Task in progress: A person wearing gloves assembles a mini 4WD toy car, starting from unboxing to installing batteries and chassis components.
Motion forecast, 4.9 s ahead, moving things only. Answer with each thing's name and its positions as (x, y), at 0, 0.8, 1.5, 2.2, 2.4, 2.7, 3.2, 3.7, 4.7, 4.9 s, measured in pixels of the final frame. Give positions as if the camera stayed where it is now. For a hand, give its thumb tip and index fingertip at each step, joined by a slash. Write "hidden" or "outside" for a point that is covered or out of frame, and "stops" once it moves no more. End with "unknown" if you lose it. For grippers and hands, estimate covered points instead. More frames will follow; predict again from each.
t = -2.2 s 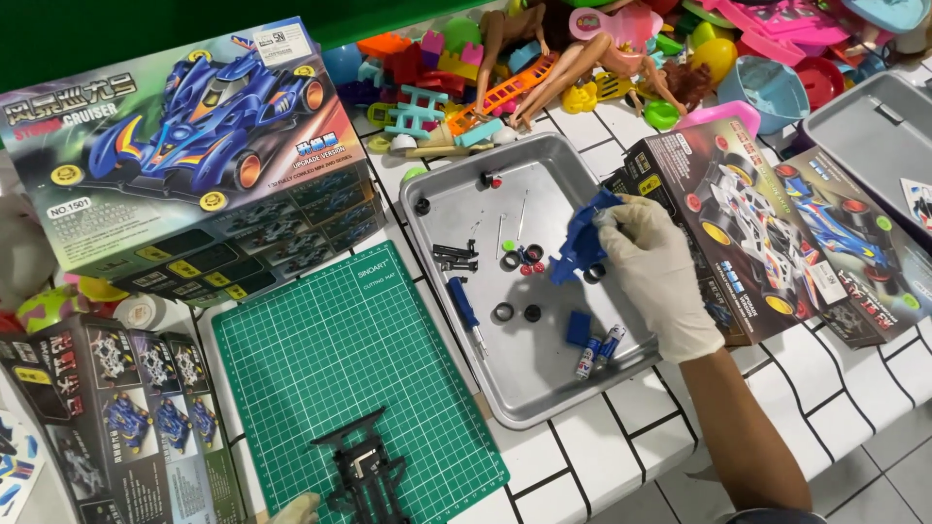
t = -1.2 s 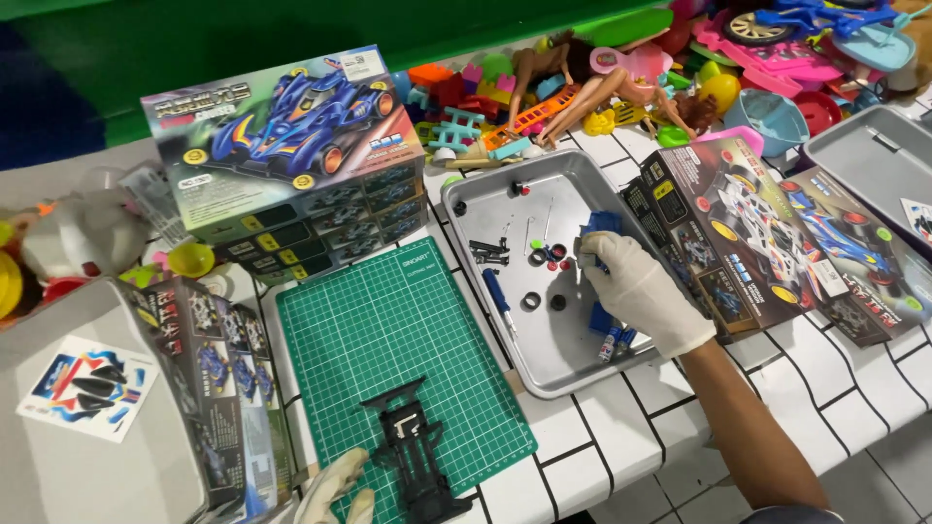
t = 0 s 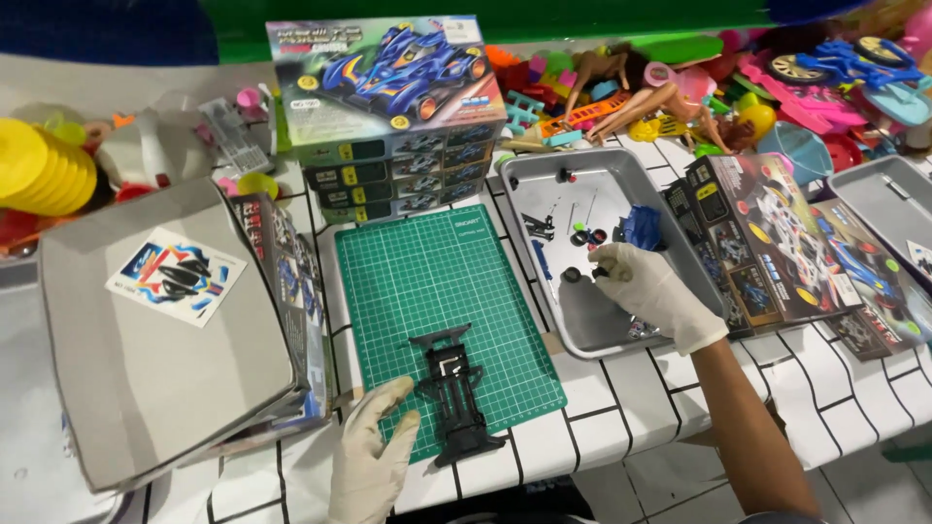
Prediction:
black wheel hub: (600, 272) (577, 273) hidden hidden hidden (580, 266) stops
right hand: (598, 280)/(589, 261) (580, 278)/(563, 259) (580, 278)/(564, 266) (581, 270)/(571, 261) (580, 272)/(571, 260) (583, 273)/(574, 250) (593, 270)/(570, 262) (583, 272)/(577, 257) (590, 267)/(575, 260) (583, 270)/(571, 267)

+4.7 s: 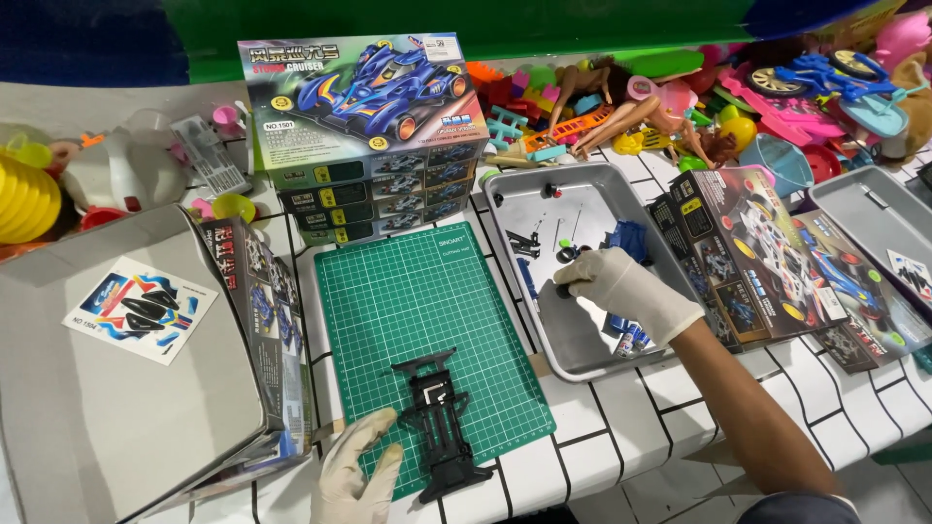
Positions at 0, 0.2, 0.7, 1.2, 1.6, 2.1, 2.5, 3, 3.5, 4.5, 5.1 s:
black wheel: (548, 191) (548, 191) (548, 191) (548, 191) (548, 191) (548, 191) (553, 179) (545, 251) (543, 268) (535, 256) (555, 257)
right hand: (574, 285)/(559, 277) (568, 287)/(556, 284) (566, 290)/(556, 284) (574, 281)/(558, 270) (600, 261)/(580, 244) (573, 264)/(557, 258) (554, 193)/(550, 182) (543, 270)/(542, 271) (561, 276)/(536, 265) (537, 270)/(527, 261) (572, 264)/(549, 256)

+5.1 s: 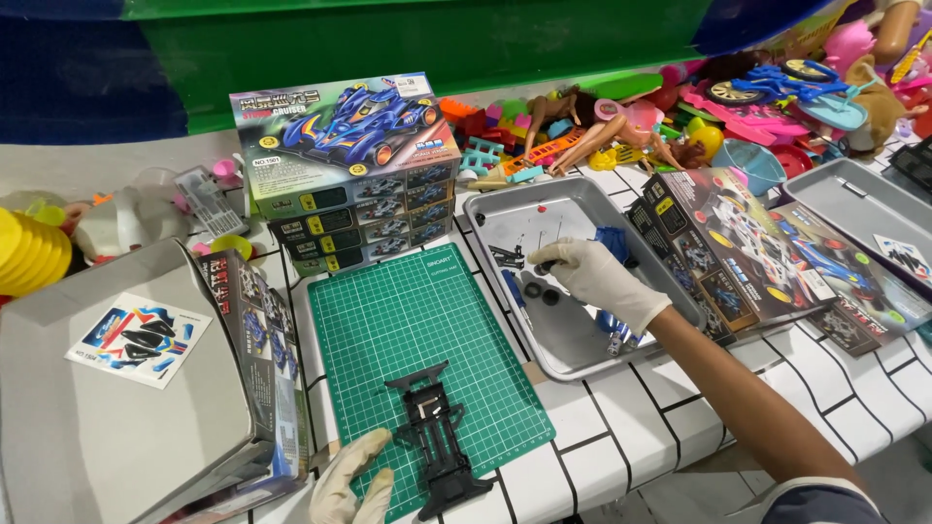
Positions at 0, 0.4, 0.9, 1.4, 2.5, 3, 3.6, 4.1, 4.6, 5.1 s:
black wheel: (542, 268) (538, 277) (529, 289) (526, 291) (527, 299) (526, 296) (525, 290) (574, 274) hidden hidden
right hand: (554, 267)/(532, 262) (546, 282)/(527, 269) (538, 293)/(522, 281) (540, 292)/(519, 281) (520, 287)/(538, 290) (534, 295)/(526, 296) (534, 287)/(511, 273) (587, 273)/(573, 264) (584, 282)/(558, 245) (582, 288)/(545, 229)

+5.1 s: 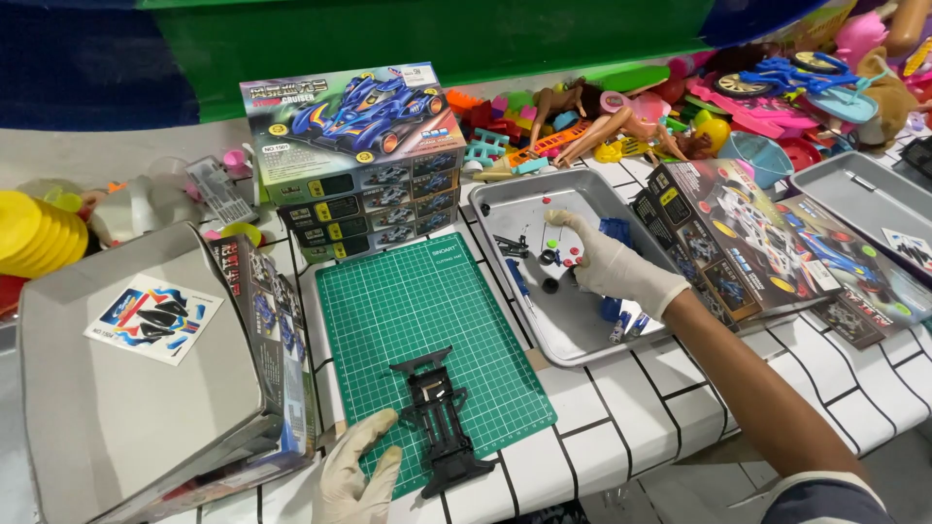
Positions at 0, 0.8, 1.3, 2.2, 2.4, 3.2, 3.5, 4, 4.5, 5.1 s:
small silver motor: (586, 284) (586, 284) (586, 284) (541, 268) (507, 297) hidden hidden (431, 387) stops
left hand: (398, 451)/(387, 412) (400, 452)/(389, 414) (400, 453)/(388, 415) (402, 453)/(390, 414) (413, 452)/(398, 411) (443, 478)/(403, 411) stops
right hand: (587, 276)/(551, 217) (555, 239)/(548, 243) (557, 236)/(549, 240) (540, 264)/(527, 258) (512, 298)/(495, 288) (428, 397)/(419, 388) (438, 403)/(424, 390) (444, 391)/(422, 363) (563, 237)/(553, 235) (559, 241)/(552, 245)

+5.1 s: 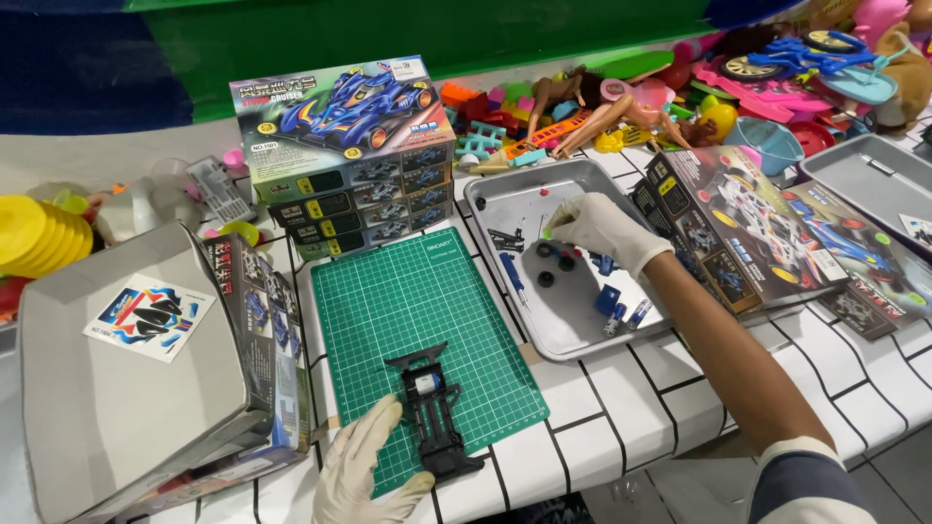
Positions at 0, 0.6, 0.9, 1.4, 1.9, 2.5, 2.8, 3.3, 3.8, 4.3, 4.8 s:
black wheel hub: (545, 279) (545, 279) (545, 279) (545, 279) (545, 279) (542, 276) (503, 330) (398, 436) (397, 442) (395, 447) (396, 452)
black rubber tire: (545, 279) (545, 279) (545, 279) (545, 279) (545, 279) (542, 276) (503, 330) (398, 436) (397, 442) (395, 447) (396, 452)
thin metal axle: (540, 226) (540, 226) hidden hidden hidden hidden (503, 308) (407, 457) (414, 447) (412, 453) (410, 460)
small green gear: (546, 234) (529, 282) stops
left hand: (437, 469)/(398, 400) (438, 470)/(399, 400) (434, 471)/(397, 402) (432, 469)/(397, 403) (427, 465)/(398, 401) (423, 463)/(393, 403) (380, 462)/(372, 429) (398, 452)/(397, 426) (397, 454)/(392, 432) (399, 458)/(388, 437) (398, 465)/(387, 443)
right hand: (554, 234)/(548, 238) (571, 228)/(561, 237) (549, 220)/(554, 223) (552, 218)/(551, 228) (560, 241)/(545, 246) (542, 284)/(535, 261) (500, 351)/(492, 299) (410, 495)/(400, 431) (427, 458)/(411, 432) (431, 448)/(410, 437) (430, 462)/(411, 442)

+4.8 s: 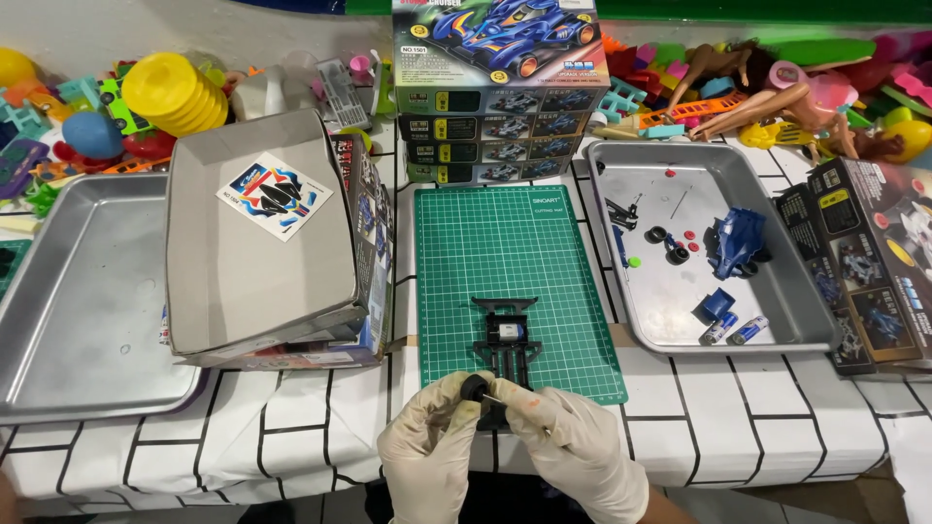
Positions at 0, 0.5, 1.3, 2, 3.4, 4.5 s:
black wheel hub: (473, 387) (474, 390) (482, 391) (490, 391) (653, 302) (688, 295)
black rubber tire: (473, 387) (474, 390) (482, 391) (490, 391) (653, 302) (688, 295)
thin metal axle: (497, 399) (499, 403) (505, 398) (508, 397) (674, 302) (671, 274)
left hand: (478, 400)/(471, 376) (478, 405)/(470, 377) (487, 406)/(477, 382) (489, 401)/(478, 378) (532, 426)/(473, 334) (502, 392)/(480, 336)
right hand: (516, 407)/(505, 381) (517, 405)/(514, 389) (523, 409)/(510, 392) (530, 411)/(513, 385) (673, 315)/(657, 302) (562, 337)/(543, 323)

